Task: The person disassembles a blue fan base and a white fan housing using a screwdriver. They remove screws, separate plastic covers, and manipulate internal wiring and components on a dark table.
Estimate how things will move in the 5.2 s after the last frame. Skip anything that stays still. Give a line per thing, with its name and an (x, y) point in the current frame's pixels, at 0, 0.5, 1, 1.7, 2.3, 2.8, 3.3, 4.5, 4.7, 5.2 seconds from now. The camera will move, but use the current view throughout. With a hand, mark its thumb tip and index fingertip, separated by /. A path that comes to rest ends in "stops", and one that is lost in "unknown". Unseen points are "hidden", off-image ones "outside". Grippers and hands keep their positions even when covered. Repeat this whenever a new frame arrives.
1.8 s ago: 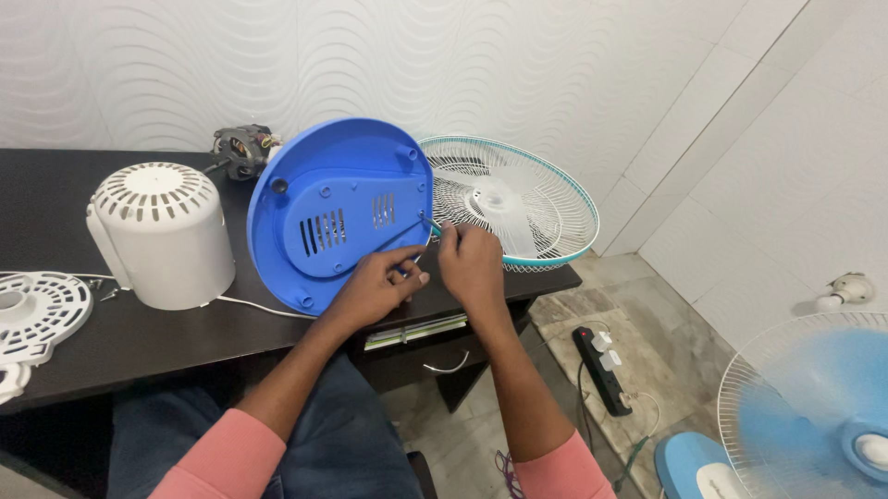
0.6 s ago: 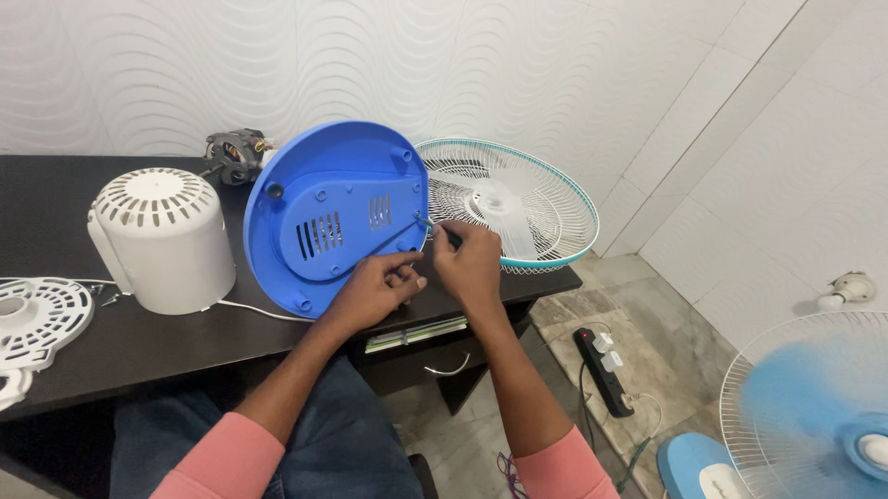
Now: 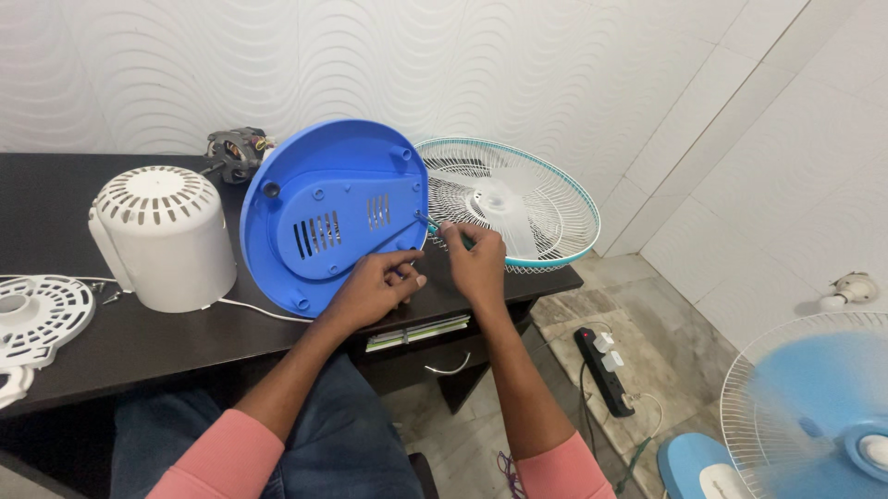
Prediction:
blue plastic fan base: (334, 218) (334, 216) (332, 216) (334, 216) (335, 217) (332, 217) (347, 212) (356, 208) stops
left hand: (423, 282)/(421, 254) (421, 284)/(420, 256) (421, 284)/(418, 257) (417, 283)/(423, 258) (421, 284)/(422, 264) (422, 282)/(425, 262) (419, 227)/(424, 252) (438, 210)/(442, 224) (442, 210)/(444, 227) (444, 211)/(448, 220)
right hand: (446, 224)/(445, 230) (441, 233)/(445, 228) (436, 227)/(440, 234) (435, 237)/(433, 227) (436, 229)/(443, 224) (438, 227)/(453, 201) (430, 237)/(437, 231) (453, 230)/(456, 220) (456, 232)/(458, 213) (464, 226)/(469, 215)

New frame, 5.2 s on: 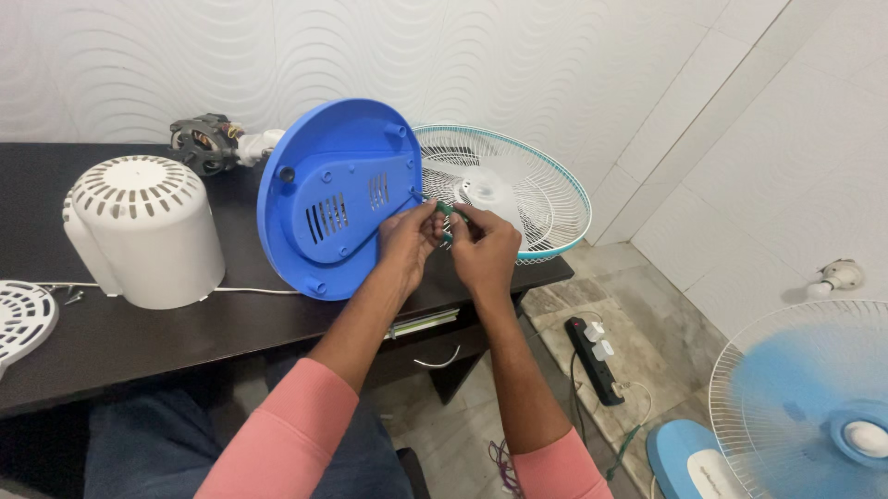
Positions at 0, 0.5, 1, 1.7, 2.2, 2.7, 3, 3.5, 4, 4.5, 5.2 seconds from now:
blue plastic fan base: (340, 198) (338, 196) (337, 196) (337, 197) (337, 196) (335, 197) (335, 199) (334, 200) (339, 197) (333, 208) (318, 209)
green-handled screwdriver: (444, 209) (443, 211) (444, 212) (443, 210) (443, 209) (445, 212) (440, 212) (437, 215) (406, 228) (245, 208) (203, 220)
left hand: (433, 201)/(437, 210) (435, 203)/(443, 202) (437, 202)/(440, 206) (435, 202)/(441, 202) (436, 201)/(440, 201) (435, 200)/(439, 203) (431, 205)/(439, 204) (430, 211)/(439, 206) (409, 208)/(423, 225) (293, 197)/(240, 176) (250, 207)/(213, 216)
right hand: (454, 216)/(458, 204) (455, 211)/(454, 210) (454, 215)/(463, 201) (453, 213)/(457, 206) (453, 210)/(457, 207) (452, 217)/(460, 196) (450, 219)/(452, 203) (450, 217)/(448, 215) (452, 211)/(449, 216) (411, 206)/(415, 193) (424, 208)/(422, 206)

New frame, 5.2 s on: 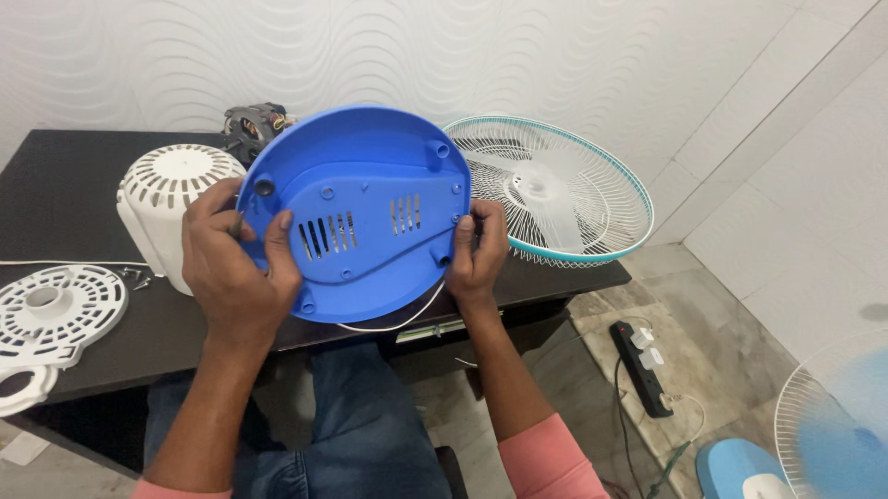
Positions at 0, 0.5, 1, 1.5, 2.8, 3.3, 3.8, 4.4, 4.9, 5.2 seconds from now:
blue plastic fan base: (355, 213) (359, 222) (343, 215) (185, 62) (270, 53) outside (50, 141) (74, 172) (47, 173) (47, 173)
green-handled screwdriver: (239, 226) (214, 232) (166, 217) outside (287, 16) outside outside outside outside outside
left hand: (286, 212)/(248, 222) (254, 210)/(229, 207) (228, 191)/(199, 212) outside (284, 56)/(259, 3) outside outside outside outside outside
right hand: (467, 215)/(465, 211) (465, 217)/(465, 216) (462, 213)/(466, 209) (370, 53)/(383, 57) (248, 42)/(226, 43) (271, 63)/(257, 75) (23, 41)/(53, 80) (147, 314)/(120, 310) (169, 311)/(144, 307) (179, 302)/(152, 287)

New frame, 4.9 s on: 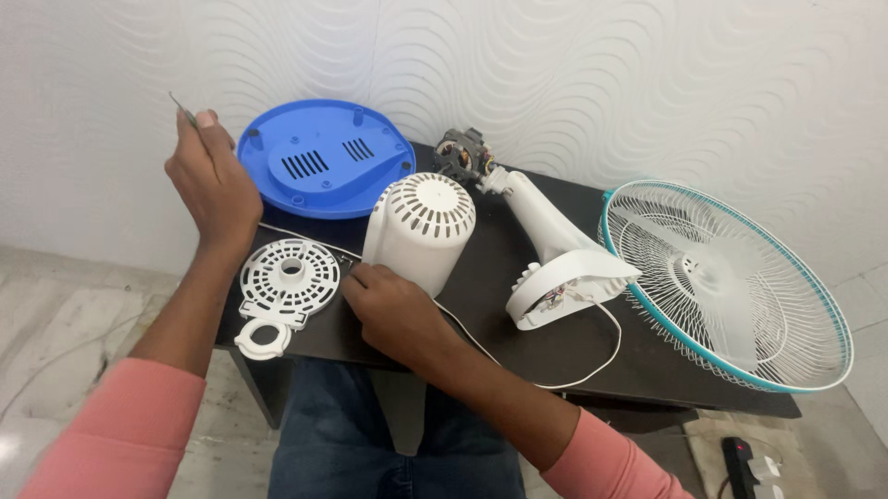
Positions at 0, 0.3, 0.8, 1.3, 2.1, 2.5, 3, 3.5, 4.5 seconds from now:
green-handled screwdriver: (191, 119) (257, 166) (522, 310) (627, 319) (578, 325) (575, 330) (582, 331) (575, 330) (639, 215)
white fan stand housing with motor: (555, 245) (555, 245) (555, 245) (559, 255) (562, 248) (551, 258) (551, 258) (558, 257) (539, 255)
left hand: (205, 117)/(224, 140) (269, 167)/(280, 145) (533, 320)/(552, 285) (592, 288)/(570, 261) (557, 282)/(546, 257) (544, 286)/(542, 268) (535, 279)/(540, 267) (539, 288)/(547, 262) (521, 288)/(524, 269)
right hand: (372, 305)/(357, 296) (392, 305)/(379, 287) (499, 333)/(499, 312) (622, 322)/(603, 336) (584, 326)/(570, 351) (574, 329)/(566, 344) (579, 331)/(566, 329) (573, 331)/(558, 323) (599, 225)/(619, 246)

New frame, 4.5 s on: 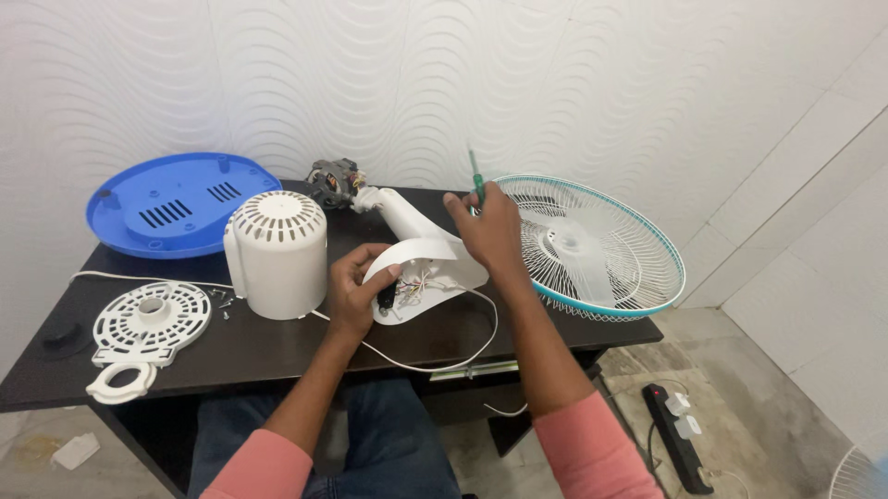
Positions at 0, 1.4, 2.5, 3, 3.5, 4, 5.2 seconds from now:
green-handled screwdriver: (479, 182) (463, 203) (435, 296) (433, 296) (420, 284) (406, 280) hidden
left hand: (394, 269)/(396, 254) (388, 258)/(398, 255) (393, 256)/(403, 259) (393, 255)/(403, 259) (391, 257)/(403, 244) (398, 259)/(405, 252) (384, 252)/(396, 274)
right hand: (449, 198)/(474, 213) (461, 208)/(466, 228) (428, 293)/(432, 283) (424, 294)/(429, 285) (427, 275)/(421, 299) (402, 294)/(415, 300) (414, 311)/(418, 285)

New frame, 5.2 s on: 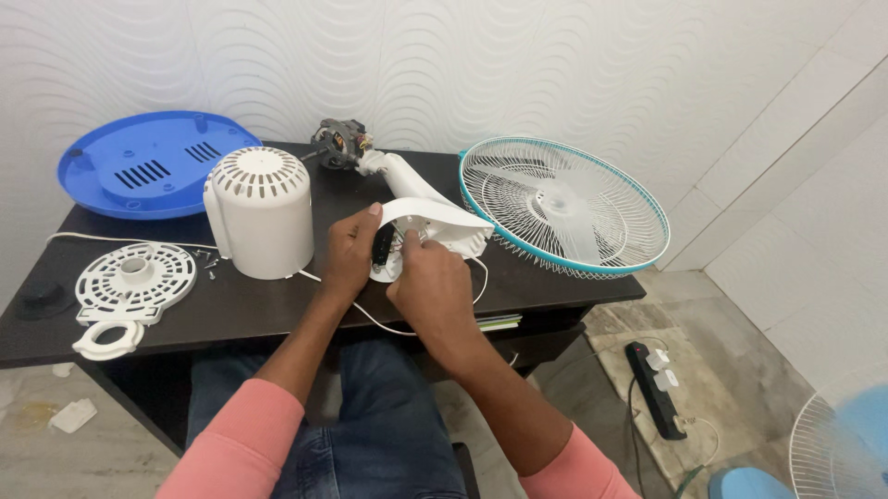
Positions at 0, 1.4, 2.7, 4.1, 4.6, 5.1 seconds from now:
left hand: (375, 206)/(388, 231) (405, 234)/(401, 253) (390, 229)/(387, 206) stops
right hand: (405, 267)/(410, 241) (419, 248)/(415, 278) (420, 249)/(423, 277) stops

